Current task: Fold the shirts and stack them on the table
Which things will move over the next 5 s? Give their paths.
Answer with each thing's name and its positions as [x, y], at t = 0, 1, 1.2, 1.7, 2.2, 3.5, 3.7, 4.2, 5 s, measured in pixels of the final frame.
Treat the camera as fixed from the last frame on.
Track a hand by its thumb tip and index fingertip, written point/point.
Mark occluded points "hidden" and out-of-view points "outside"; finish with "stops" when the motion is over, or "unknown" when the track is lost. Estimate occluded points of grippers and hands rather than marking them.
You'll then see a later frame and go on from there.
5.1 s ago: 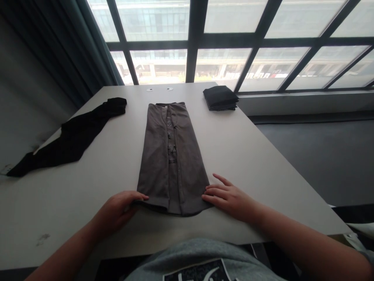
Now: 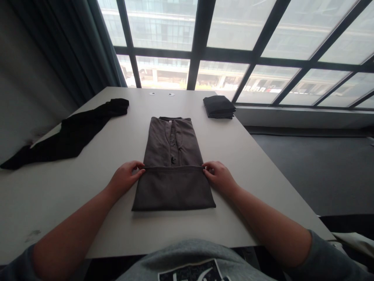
gray shirt: [173, 164] [174, 171] [173, 173] [174, 170] [174, 165] [174, 175] stops
left hand: [144, 169]/[143, 166] [156, 123]/[155, 119] [158, 121]/[154, 119] [157, 117]/[155, 116] [151, 121]/[147, 119] [168, 142]/[169, 135] [167, 141]/[167, 135] [159, 138]/[158, 135] [157, 131]/[152, 128]

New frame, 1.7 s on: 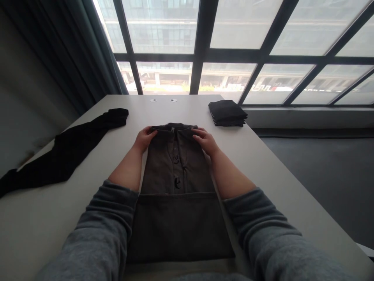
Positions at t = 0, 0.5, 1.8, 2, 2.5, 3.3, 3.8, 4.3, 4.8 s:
gray shirt: [178, 190] [177, 189] [178, 198] [177, 197] stops
left hand: [157, 130]/[155, 127] [149, 137]/[145, 133] [170, 159]/[171, 149] [169, 156]/[169, 149] [160, 153]/[159, 148] [157, 146]/[152, 142] [146, 152]/[147, 148] [151, 152]/[153, 147] [146, 148]/[150, 145]
right hand: [192, 134]/[191, 129] [200, 141]/[202, 139] [190, 155]/[186, 148] [184, 157]/[184, 148] [194, 152]/[194, 143] [199, 142]/[198, 143] [203, 146]/[201, 145] [200, 150]/[199, 145] [201, 150]/[200, 145]

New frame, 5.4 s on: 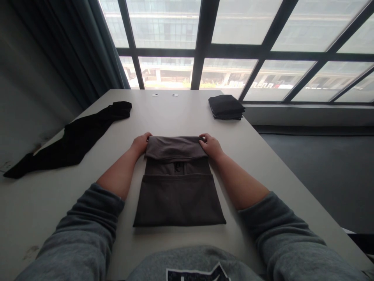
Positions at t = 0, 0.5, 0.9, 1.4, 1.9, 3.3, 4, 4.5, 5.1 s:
left hand: [153, 142]/[153, 140] [154, 145]/[155, 136] [151, 152]/[154, 148] [157, 117]/[155, 116] [170, 136]/[166, 132] [160, 124]/[156, 125] [156, 119]/[153, 116] [149, 154]/[152, 151] [170, 143]/[171, 137]
right hand: [200, 141]/[199, 137] [200, 142]/[197, 137] [207, 159]/[196, 156] [201, 119]/[199, 117] [189, 133]/[190, 128] unknown

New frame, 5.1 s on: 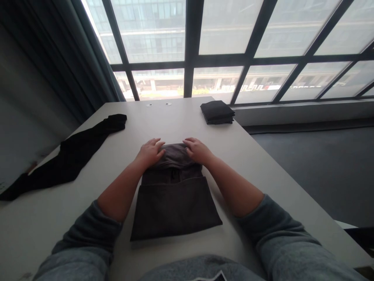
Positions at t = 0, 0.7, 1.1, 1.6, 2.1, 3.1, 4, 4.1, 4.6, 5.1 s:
gray shirt: [174, 190] [174, 190] [174, 191] [175, 189] [175, 187] [173, 189] [173, 189] [173, 188] [173, 201] [174, 174]
right hand: [187, 149]/[182, 142] [184, 155]/[182, 146] [184, 156]/[183, 146] [189, 151]/[195, 144] [192, 150]/[199, 137] [206, 178]/[195, 177] [218, 215]/[199, 210] [217, 215]/[200, 210] [228, 219]/[217, 211] [197, 154]/[196, 151]

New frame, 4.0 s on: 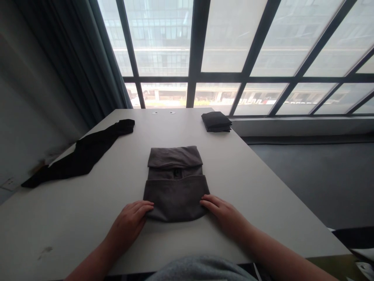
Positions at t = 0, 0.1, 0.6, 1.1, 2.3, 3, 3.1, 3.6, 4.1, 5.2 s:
gray shirt: [176, 184] [176, 184] [178, 190] [177, 172] stops
left hand: [143, 215]/[154, 210] [144, 213]/[153, 208] [135, 209]/[141, 207] [152, 154]/[151, 159] [176, 173]/[176, 163] [151, 169]/[147, 162] [146, 171]/[146, 164] [144, 165]/[147, 164] [147, 165]/[147, 167] [149, 168]/[147, 164]
right hand: [215, 209]/[198, 204] [214, 208]/[199, 204] [222, 204]/[214, 199] [198, 155]/[197, 153] [178, 174]/[180, 162] [196, 164]/[203, 156] [201, 163]/[207, 157] [206, 164]/[207, 159] [205, 159]/[201, 161] [196, 168]/[190, 162]

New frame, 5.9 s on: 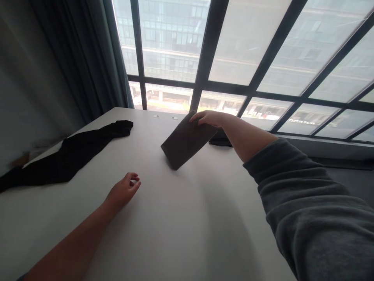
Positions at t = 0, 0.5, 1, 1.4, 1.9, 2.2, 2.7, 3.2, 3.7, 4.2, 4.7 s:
gray shirt: [188, 140] [221, 122] [222, 128] stops
black shirt: [73, 155] [73, 155] [73, 155] [73, 155] [73, 155] [73, 155] [73, 155] [74, 156] [121, 167] [140, 185] [139, 187]
left hand: [140, 182]/[137, 178] [141, 184]/[139, 181] [141, 184]/[140, 181] [151, 189]/[153, 178] [166, 193]/[167, 179] [162, 196]/[165, 181] [118, 174]/[111, 168] [88, 172]/[92, 173] [152, 189]/[151, 191] [143, 187]/[142, 177] [144, 183]/[144, 176]
right hand: [197, 124]/[192, 120] [222, 128]/[225, 123] [227, 143]/[230, 137] [205, 174]/[203, 167] [193, 185]/[193, 173] [194, 188]/[192, 176] [195, 188]/[193, 177] [195, 188]/[193, 178] [195, 188]/[193, 178] [178, 205]/[170, 199] [165, 211]/[159, 206]

